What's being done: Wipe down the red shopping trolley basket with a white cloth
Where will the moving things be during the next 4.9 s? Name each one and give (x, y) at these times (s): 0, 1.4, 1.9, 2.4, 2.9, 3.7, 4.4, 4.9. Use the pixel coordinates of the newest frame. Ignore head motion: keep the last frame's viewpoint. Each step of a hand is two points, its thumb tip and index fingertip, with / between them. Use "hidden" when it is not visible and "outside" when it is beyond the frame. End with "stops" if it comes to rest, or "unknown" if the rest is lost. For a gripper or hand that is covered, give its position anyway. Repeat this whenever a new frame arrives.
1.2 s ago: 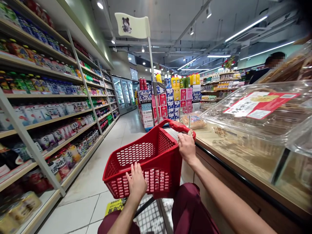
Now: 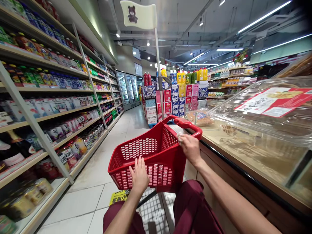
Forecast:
white cloth: (180, 136) (177, 167) (172, 141) (173, 141) (154, 150) (125, 163) (141, 158) (150, 152)
left hand: (144, 175)/(143, 158) (142, 176)/(143, 159) (133, 178)/(133, 162) (129, 180)/(128, 164) (111, 183)/(111, 168) (111, 183)/(116, 168) (128, 177)/(132, 162) (130, 175)/(136, 161)
right hand: (175, 145)/(173, 142) (180, 164)/(176, 160) (170, 155)/(168, 150) (168, 149)/(165, 146) unknown

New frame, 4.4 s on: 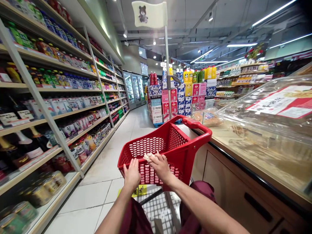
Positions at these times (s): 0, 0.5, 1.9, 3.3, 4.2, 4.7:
white cloth: (148, 157) (157, 151) (190, 146) (167, 147) (177, 138) (179, 136)
left hand: (136, 174)/(139, 161) (137, 172)/(143, 159) (150, 173)/(153, 157) (150, 175)/(154, 158) (146, 176)/(149, 158) (143, 175)/(144, 159)
right hand: (152, 171)/(148, 167) (161, 151)/(157, 148) (194, 154)/(189, 148) (170, 148)/(165, 143) (176, 146)/(171, 140) (182, 141)/(178, 136)

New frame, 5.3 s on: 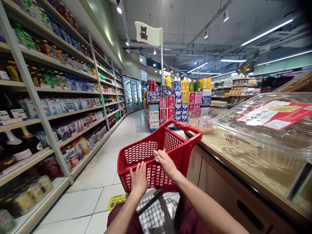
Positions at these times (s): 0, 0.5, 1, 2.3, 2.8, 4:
red shopping trolley: (156, 161) (155, 156) (155, 156) (155, 150) (155, 150) (155, 147)
white cloth: (157, 155) (154, 154) (154, 150) hidden (152, 151) (148, 164)
left hand: (143, 178)/(146, 163) (151, 162)/(151, 152) (151, 153)/(153, 147) (143, 154)/(146, 151) (147, 154)/(149, 151) (145, 167)/(150, 161)
right hand: (162, 154)/(157, 149) (157, 156)/(154, 150) (158, 145)/(157, 140) (160, 147)/(157, 141) (161, 152)/(156, 148) (161, 155)/(159, 151)

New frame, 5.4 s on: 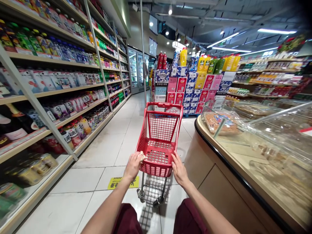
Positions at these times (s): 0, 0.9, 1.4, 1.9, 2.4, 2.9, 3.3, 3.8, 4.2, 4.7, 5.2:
red shopping trolley: (159, 144) (161, 144) (164, 144) (164, 143) (162, 142) (167, 144) (169, 144) (168, 146) (169, 150) stops
white cloth: hidden (149, 158) (148, 154) (163, 161) (168, 156) (177, 164) (180, 165) (184, 170) (178, 176) (155, 194) (164, 184)
right hand: (173, 162)/(171, 154) (178, 160)/(175, 152) (181, 161)/(179, 153) (180, 161)/(177, 153) (171, 159)/(169, 151) (182, 168)/(176, 161) (178, 167)/(176, 161) (183, 178)/(177, 173) (181, 179)/(181, 174) (159, 200)/(155, 188) (162, 181)/(156, 177)

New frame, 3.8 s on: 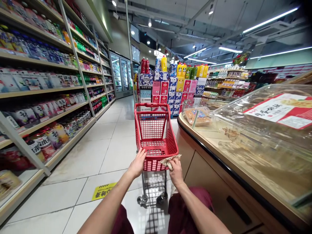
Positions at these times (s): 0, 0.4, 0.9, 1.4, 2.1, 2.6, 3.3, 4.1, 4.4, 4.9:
white cloth: (170, 161) (164, 165) (144, 186) (152, 177) (162, 173) (164, 165) (163, 174) (153, 157) (163, 163) (167, 167)
left hand: (142, 161)/(147, 153) (155, 166)/(155, 159) (147, 174)/(148, 176) (133, 176)/(132, 170) (144, 170)/(148, 157) (142, 169)/(147, 158) (136, 169)/(143, 157) stops
right hand: (169, 168)/(164, 164) (167, 167)/(167, 163) (148, 191)/(143, 180) (151, 174)/(145, 171) (166, 171)/(160, 169) (170, 168)/(165, 167) (167, 174)/(160, 171) (157, 169)/(152, 167) (167, 169)/(162, 168) (171, 169)/(166, 169)

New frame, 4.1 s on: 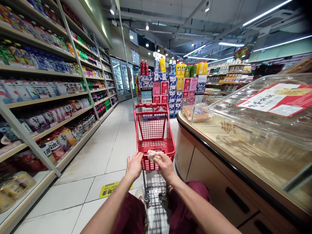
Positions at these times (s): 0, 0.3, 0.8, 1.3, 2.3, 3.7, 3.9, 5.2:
white cloth: (154, 155) (163, 160) (167, 164) (163, 162) (148, 160) hidden (158, 153) (159, 154)
left hand: (137, 165)/(144, 156) (137, 164)/(144, 156) (137, 165)/(144, 156) (137, 166)/(144, 157) (143, 166)/(148, 160) (138, 171)/(145, 159) (139, 171)/(146, 159) (141, 170)/(148, 159)
right hand: (157, 166)/(153, 164) (167, 166)/(162, 165) (170, 166)/(166, 165) (170, 165)/(165, 164) (161, 161)/(154, 157) unknown

